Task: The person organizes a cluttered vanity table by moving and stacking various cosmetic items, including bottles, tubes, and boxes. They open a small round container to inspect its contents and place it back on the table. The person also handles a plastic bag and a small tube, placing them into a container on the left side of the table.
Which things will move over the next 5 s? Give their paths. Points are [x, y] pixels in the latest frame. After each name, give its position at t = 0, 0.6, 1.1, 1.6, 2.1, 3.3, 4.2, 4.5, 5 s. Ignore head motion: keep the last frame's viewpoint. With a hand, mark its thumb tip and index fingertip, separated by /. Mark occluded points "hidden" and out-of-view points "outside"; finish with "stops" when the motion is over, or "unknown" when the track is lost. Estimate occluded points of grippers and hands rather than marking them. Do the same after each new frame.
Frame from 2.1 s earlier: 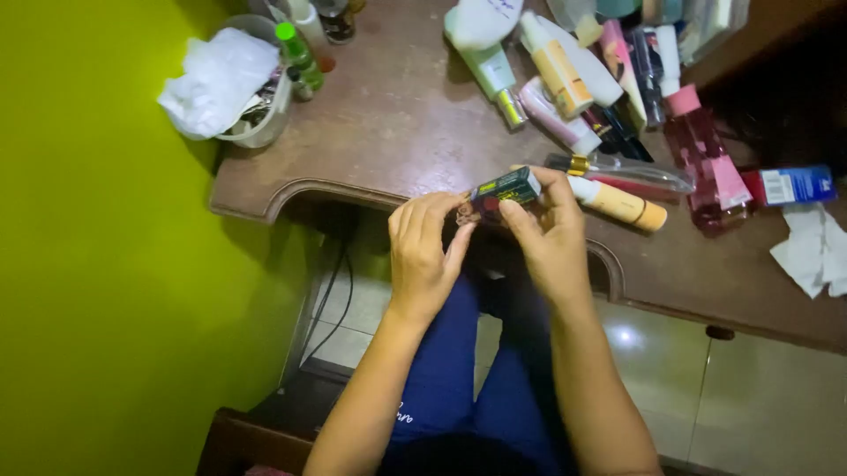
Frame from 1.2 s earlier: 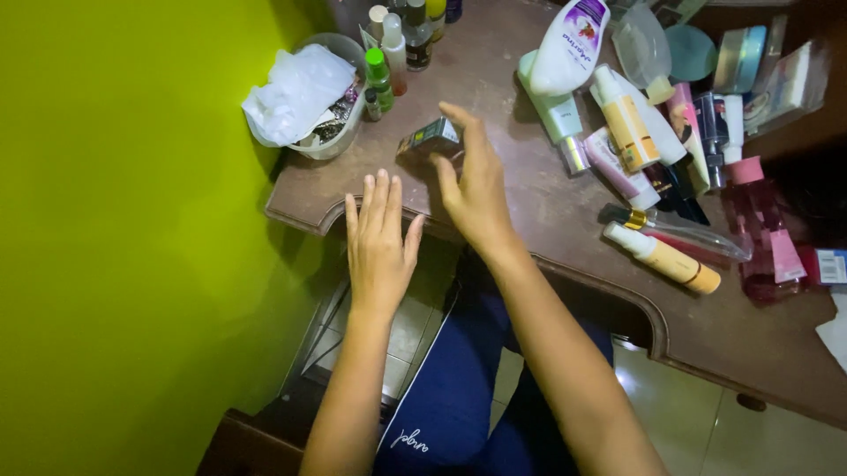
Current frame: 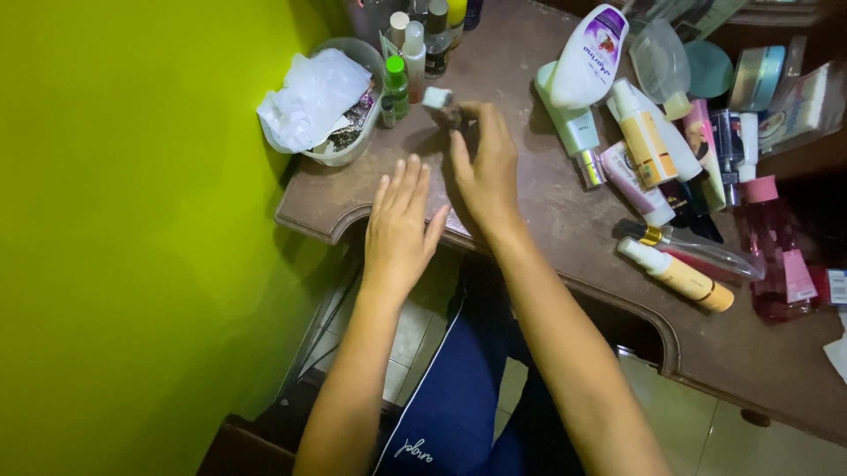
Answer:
small dark perfume box: [442, 107] [446, 65] [437, 62] stops
left hand: [448, 208]/[429, 168] [456, 179]/[441, 126] [463, 176]/[446, 111] [464, 173]/[445, 106] [451, 160]/[438, 109] [463, 171]/[453, 122] [653, 355]/[665, 303] [688, 387]/[703, 342] [673, 376]/[697, 342]
right hand: [451, 136]/[457, 111] [450, 94]/[460, 80] [448, 90]/[447, 70] [445, 91]/[450, 82] [440, 89]/[450, 73] [490, 138]/[472, 118] [728, 354]/[715, 337] [846, 322]/outside [830, 300]/outside

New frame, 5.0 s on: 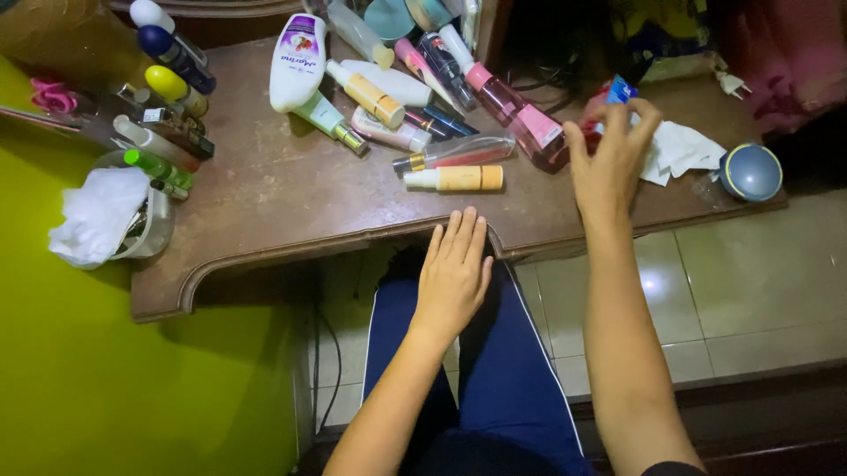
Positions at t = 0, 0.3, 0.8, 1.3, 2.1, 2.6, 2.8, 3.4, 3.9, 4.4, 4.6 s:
blue and red Vicks 44 box: [609, 106] [632, 100] [428, 206] [336, 192] [325, 183] [286, 177] [282, 176] [262, 174] [274, 180] [287, 184] [308, 175]
left hand: [490, 256]/[484, 221] [487, 258]/[482, 220] [424, 244]/[372, 204] [347, 218]/[310, 199] [314, 235]/[269, 212] [313, 235]/[264, 211] [313, 235]/[260, 210] [252, 177]/[181, 159] [237, 208]/[199, 190] [281, 222]/[253, 206] [302, 227]/[285, 209]
right hand: [567, 128]/[594, 122] [615, 131]/[635, 119] [433, 230]/[426, 193] [367, 211]/[362, 170] [325, 215]/[332, 197] [305, 196]/[292, 192] [310, 196]/[286, 197] [285, 199]/[287, 168] [289, 188]/[287, 160] [283, 189]/[273, 159] [280, 194]/[281, 141]

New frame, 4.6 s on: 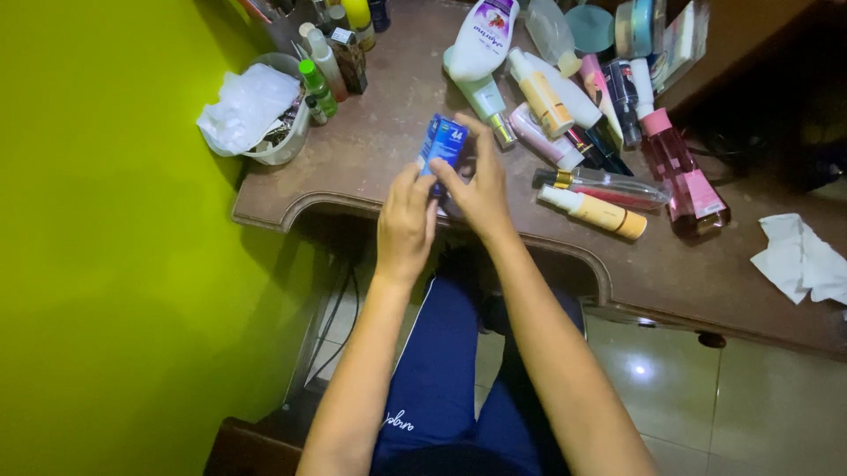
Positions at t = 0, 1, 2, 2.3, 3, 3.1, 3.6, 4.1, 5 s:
blue and red Vicks 44 box: [443, 149] [414, 153] [375, 122] [362, 109] [340, 91] stops
left hand: [431, 199]/[432, 177] [426, 188]/[394, 146] [371, 182]/[357, 155] [378, 184]/[351, 148] [374, 189]/[353, 144] [374, 190]/[353, 145] [373, 189]/[354, 146] [378, 188]/[358, 144] [434, 203]/[419, 158]
right hand: [434, 162]/[462, 113] [427, 177]/[432, 153] [403, 191]/[385, 159] [395, 171]/[374, 145] [388, 140]/[356, 122] [388, 139]/[355, 120] [380, 143]/[355, 116] [411, 145]/[391, 132] [465, 202]/[450, 182]

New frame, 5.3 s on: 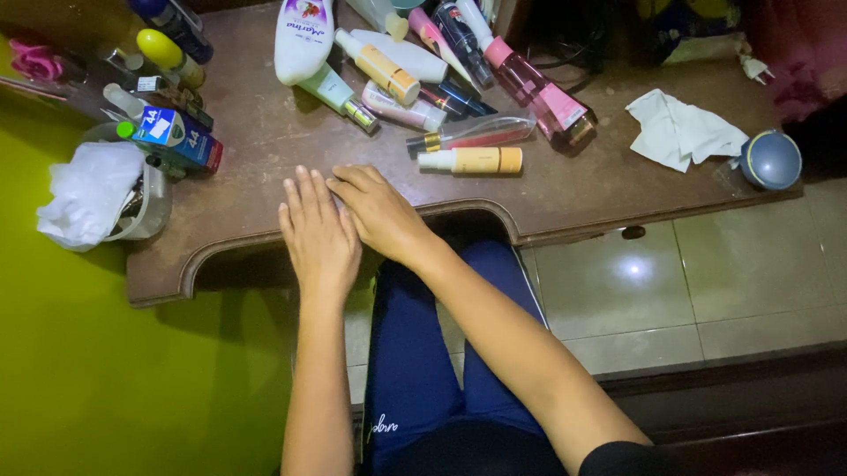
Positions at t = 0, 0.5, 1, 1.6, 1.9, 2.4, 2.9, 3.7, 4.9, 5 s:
orange spray bottle with white cap: [471, 160] [471, 160] [471, 160] [471, 160] [465, 162] [481, 162] [504, 147] [506, 147] [500, 147] [499, 151]
clear slim bottle with gold collar: [471, 135] [471, 135] [471, 135] [471, 135] [460, 141] [496, 137] [549, 140] stops
white Marina lotion bottle with purple label: [303, 34] [303, 34] [303, 34] [303, 34] [303, 34] [303, 34] [303, 34] [324, 30] [329, 42] [330, 47]
mint green tube with silver cap: [331, 90] [331, 90] [331, 90] [331, 90] [331, 90] [331, 90] [331, 90] [332, 89] [310, 85] [305, 82]
left hand: [344, 212]/[317, 175] [403, 214]/[384, 174] [442, 219]/[425, 175] [442, 221]/[425, 177] [440, 218]/[425, 175] [418, 194]/[422, 169] [317, 99]/[266, 74] [342, 79]/[315, 47] [337, 71]/[342, 78] [340, 74]/[347, 86]
right hand: [349, 201]/[330, 187] [413, 215]/[394, 194] [450, 219]/[432, 196] [455, 208]/[444, 184] [468, 180]/[460, 141] [491, 179]/[493, 140] [523, 175]/[532, 133] [517, 174]/[520, 144] stops

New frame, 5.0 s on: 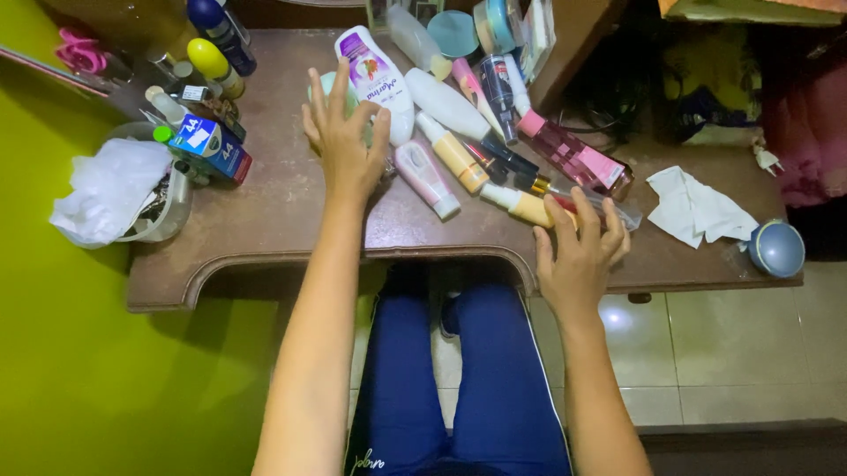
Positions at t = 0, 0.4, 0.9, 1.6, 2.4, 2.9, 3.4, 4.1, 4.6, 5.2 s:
orange spray bottle with white cap: [527, 206] [532, 220] [541, 205] [545, 204] stops
mint green tube with silver cap: [344, 111] [354, 124] [359, 136] [368, 147] [369, 149] [371, 151] [370, 147] [370, 149] [372, 151] [332, 123]
pale pink tube with white cap: [426, 180] [426, 180] [431, 165] [433, 174] [429, 174] [433, 175] [436, 175] [438, 177] [438, 170] [439, 159]
left hand: [385, 112]/[387, 122] [345, 96]/[352, 90] [340, 75]/[338, 71] [345, 76]/[351, 89] [345, 80]/[347, 93] [349, 82]/[349, 94] [351, 83]/[352, 95] [351, 85]/[352, 96] [350, 81]/[352, 85] [479, 34]/outside
right hand: [541, 228]/[549, 203] [444, 240]/[440, 206] [452, 217]/[457, 201] [452, 212]/[463, 187] [451, 205]/[463, 177] [454, 204]/[465, 177] [455, 202]/[467, 177] [457, 204]/[467, 177] [458, 197]/[466, 174] [453, 197]/[462, 173]

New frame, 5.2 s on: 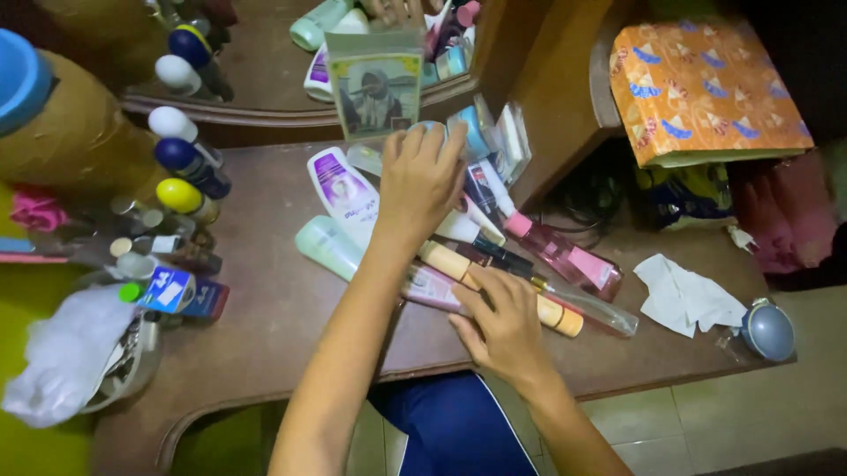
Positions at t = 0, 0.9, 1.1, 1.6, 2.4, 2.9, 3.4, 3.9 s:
round jar with light blue lid: [474, 132] [464, 127] [446, 118] [412, 139] [405, 143] [361, 124] [379, 136] [385, 139]
flat clear plastic makeup case: [488, 123] [481, 113] [463, 101] [425, 116] [434, 127] [409, 171] [402, 197] [402, 197]
left hand: [459, 156]/[460, 127] [405, 150]/[400, 145] [404, 147]/[398, 127] [398, 165]/[387, 118] [422, 171]/[390, 114] [383, 144]/[337, 103] [396, 155]/[365, 109] [401, 159]/[374, 113]
right hand: [448, 316]/[455, 290] [457, 150]/[464, 115] [444, 142]/[444, 104] [409, 171]/[407, 121] [432, 133]/[440, 121] [420, 154]/[414, 154] [417, 155]/[440, 129] [443, 140]/[442, 111]

